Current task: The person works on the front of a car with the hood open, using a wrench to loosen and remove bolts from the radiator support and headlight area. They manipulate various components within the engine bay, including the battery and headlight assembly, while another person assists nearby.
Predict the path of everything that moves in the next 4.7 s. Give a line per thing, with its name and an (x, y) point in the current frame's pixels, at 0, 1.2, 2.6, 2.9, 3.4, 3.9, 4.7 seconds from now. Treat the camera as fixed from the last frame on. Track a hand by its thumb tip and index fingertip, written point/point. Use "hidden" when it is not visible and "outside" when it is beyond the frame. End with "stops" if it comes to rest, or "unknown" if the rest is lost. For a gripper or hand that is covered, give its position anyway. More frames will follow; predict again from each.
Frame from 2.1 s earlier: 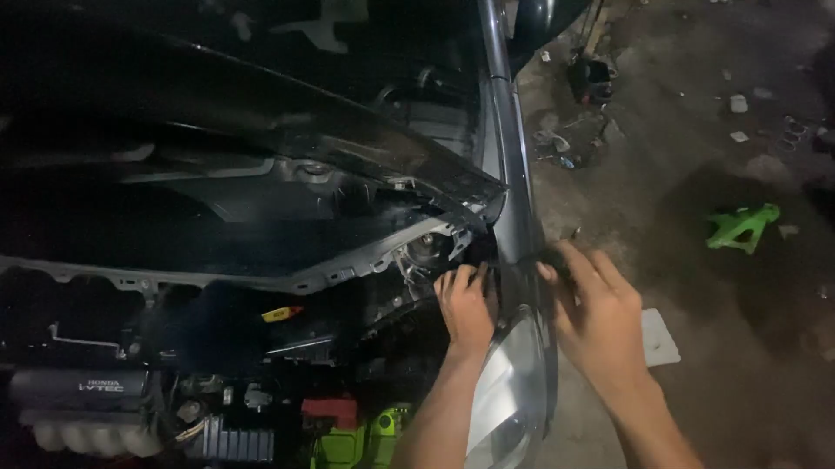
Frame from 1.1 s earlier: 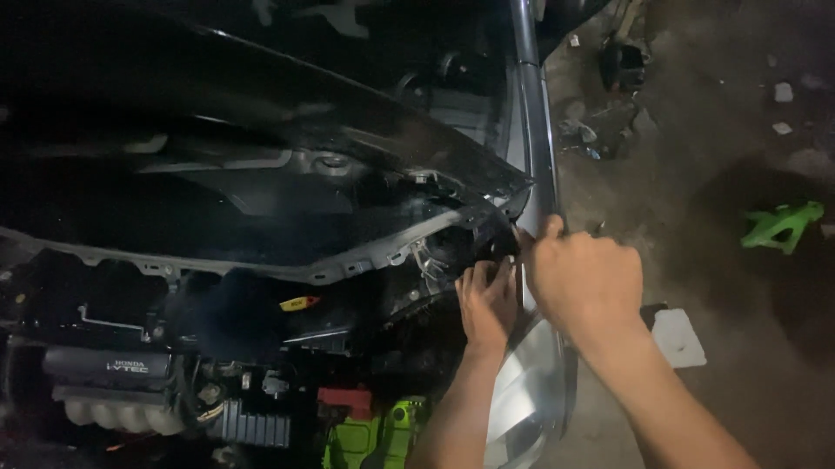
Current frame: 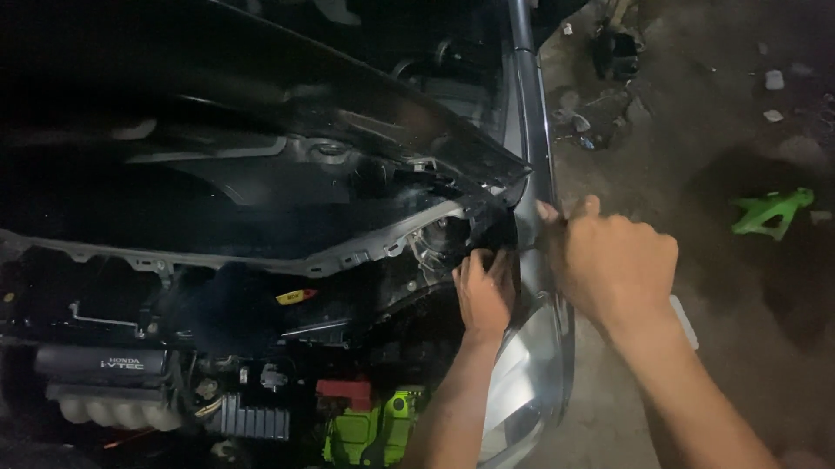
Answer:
right hand: (583, 222)/(600, 213) (543, 261)/(559, 222) (543, 269)/(578, 245) (546, 252)/(581, 228) (531, 227)/(592, 227) (534, 267)/(582, 216) (515, 247)/(588, 236)

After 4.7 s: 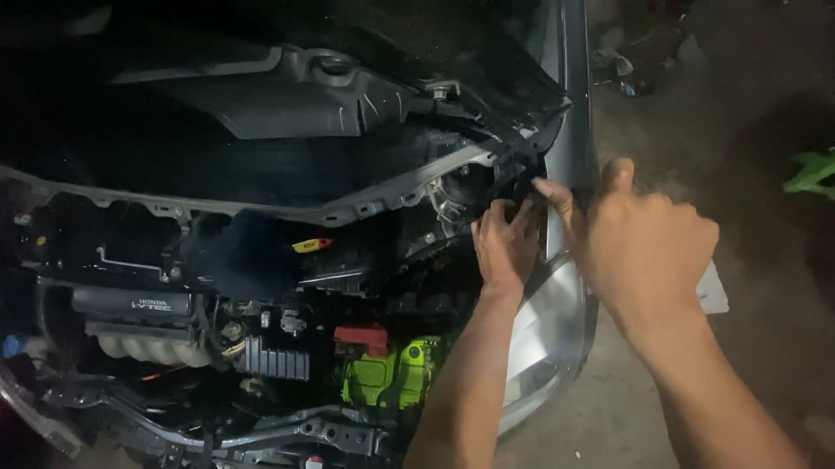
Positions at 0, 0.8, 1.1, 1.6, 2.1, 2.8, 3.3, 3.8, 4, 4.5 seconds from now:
dark T-handle socket wrench: (579, 198) (576, 186) (573, 188) (561, 190) (580, 186) (583, 193) (568, 196) (586, 209) (566, 266) (428, 431)
left hand: (530, 215)/(531, 204) (530, 213)/(531, 196) (531, 215)/(530, 198) (529, 212)/(533, 195) (533, 213)/(536, 197) (530, 213)/(535, 198) (530, 216)/(532, 196) (536, 222)/(534, 199) (525, 221)/(527, 209) (367, 395)/(370, 380)
right hand: (543, 190)/(629, 178) (560, 169)/(625, 161) (555, 175)/(629, 159) (585, 205)/(624, 159) (569, 172)/(631, 165) (575, 166)/(627, 176) (588, 204)/(631, 180) (590, 201)/(642, 213) (548, 281)/(596, 269) (390, 447)/(419, 424)

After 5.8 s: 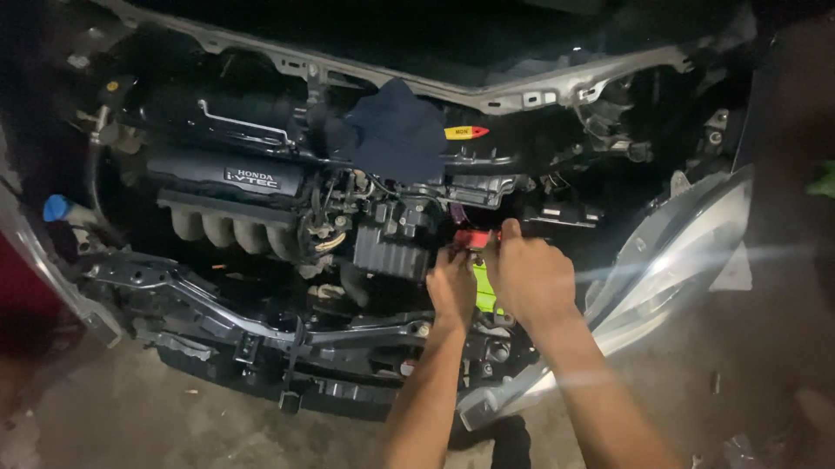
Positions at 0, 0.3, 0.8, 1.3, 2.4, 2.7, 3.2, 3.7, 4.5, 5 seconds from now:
dark T-handle socket wrench: (485, 249) (481, 245) (472, 240) (468, 250) (462, 249) (462, 253) (465, 256) (480, 250) (529, 314) (513, 368)
left hand: (472, 260)/(470, 257) (473, 253)/(471, 251) (470, 252)/(468, 254) (466, 254)/(463, 264) (464, 259)/(463, 259) (469, 258)/(467, 255) (474, 262)/(464, 261) (468, 256)/(469, 261) (470, 313)/(482, 302) (469, 355)/(470, 336)
right hand: (494, 260)/(509, 238) (489, 235)/(517, 210) (490, 240)/(506, 222) (483, 255)/(503, 226) (490, 266)/(493, 240) (491, 262)/(492, 236) (500, 261)/(499, 250) (508, 246)/(519, 224) (516, 333)/(543, 306) (505, 380)/(520, 371)

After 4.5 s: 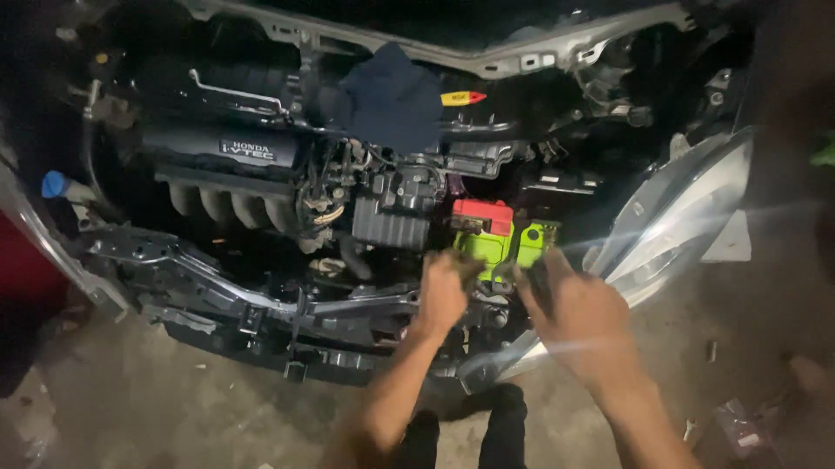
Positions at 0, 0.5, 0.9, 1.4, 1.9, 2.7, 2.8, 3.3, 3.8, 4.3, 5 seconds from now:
dark T-handle socket wrench: (527, 276) (511, 330) (511, 333) (497, 319) (484, 309) (471, 315) (467, 315) (473, 315) (480, 318) (477, 316) (493, 326)
left hand: (469, 279)/(481, 269) (468, 320)/(470, 302) (467, 319)/(473, 308) (472, 316)/(474, 314) (473, 319)/(472, 319) (469, 327)/(466, 315) (469, 329)/(468, 308) (471, 326)/(469, 313) (474, 317)/(472, 320) (473, 320)/(473, 322) (470, 322)/(475, 300)
right hand: (513, 291)/(540, 266) (502, 338)/(518, 331) (499, 341)/(516, 331) (488, 323)/(511, 308) (490, 331)/(508, 332) (466, 335)/(506, 299) (458, 333)/(499, 301) (481, 327)/(501, 314) (474, 327)/(516, 290) (464, 327)/(510, 285) (519, 345)/(526, 305)

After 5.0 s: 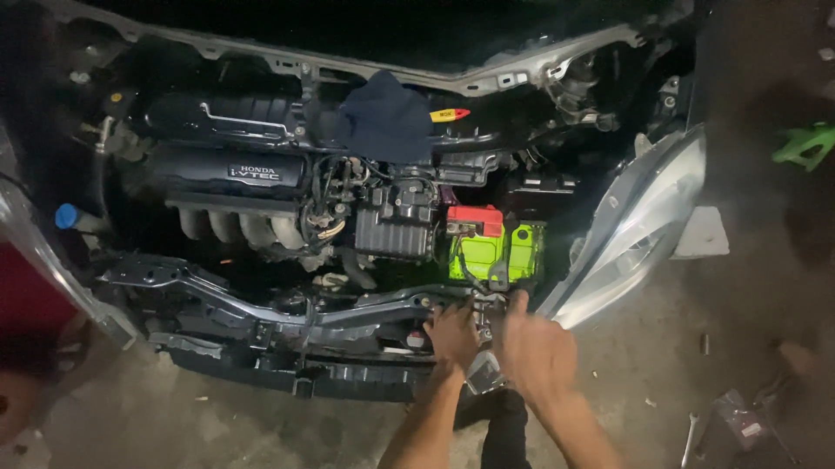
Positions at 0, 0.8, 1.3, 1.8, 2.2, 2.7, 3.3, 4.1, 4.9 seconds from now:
dark T-handle socket wrench: (493, 317) (505, 308) (486, 288) (489, 282) (482, 284) (483, 289) (514, 351) (511, 344) (503, 353)
left hand: (472, 318)/(474, 299) (473, 301)/(479, 298) (478, 299)/(478, 293) (474, 299)/(479, 294) (475, 300)/(469, 299) (472, 299)/(475, 298) (465, 341)/(463, 335) (493, 343)/(495, 339) (484, 341)/(484, 337)
right hand: (518, 326)/(522, 290) (507, 306)/(522, 317) (486, 286)/(509, 295) (507, 281)/(516, 252) (492, 281)/(506, 271) (476, 296)/(510, 260) (516, 352)/(521, 355) (530, 361)/(538, 319) (531, 359)/(529, 349)

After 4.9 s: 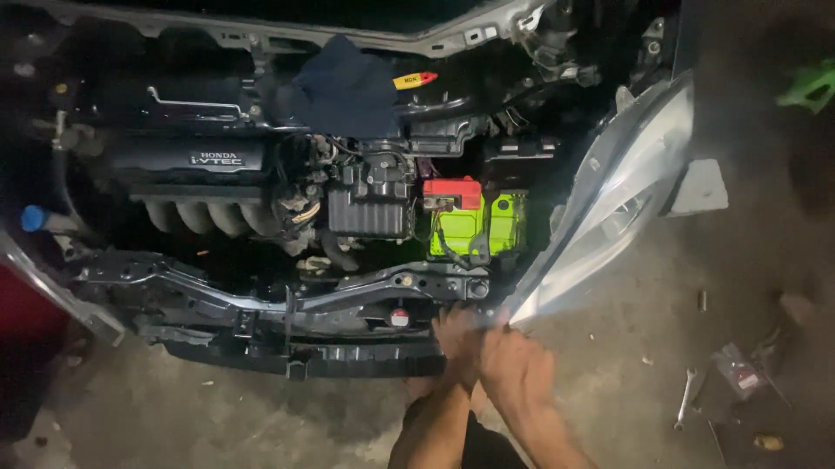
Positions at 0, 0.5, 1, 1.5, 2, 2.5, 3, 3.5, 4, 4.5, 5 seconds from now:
right hand: (507, 335)/(505, 325) (483, 317)/(516, 315) (486, 325)/(519, 299) (509, 334)/(519, 302) (498, 337)/(519, 299) (505, 321)/(525, 306) (492, 343)/(521, 304) (490, 331)/(519, 336) (495, 332)/(525, 319) (490, 323)/(527, 317) (494, 334)/(527, 305)

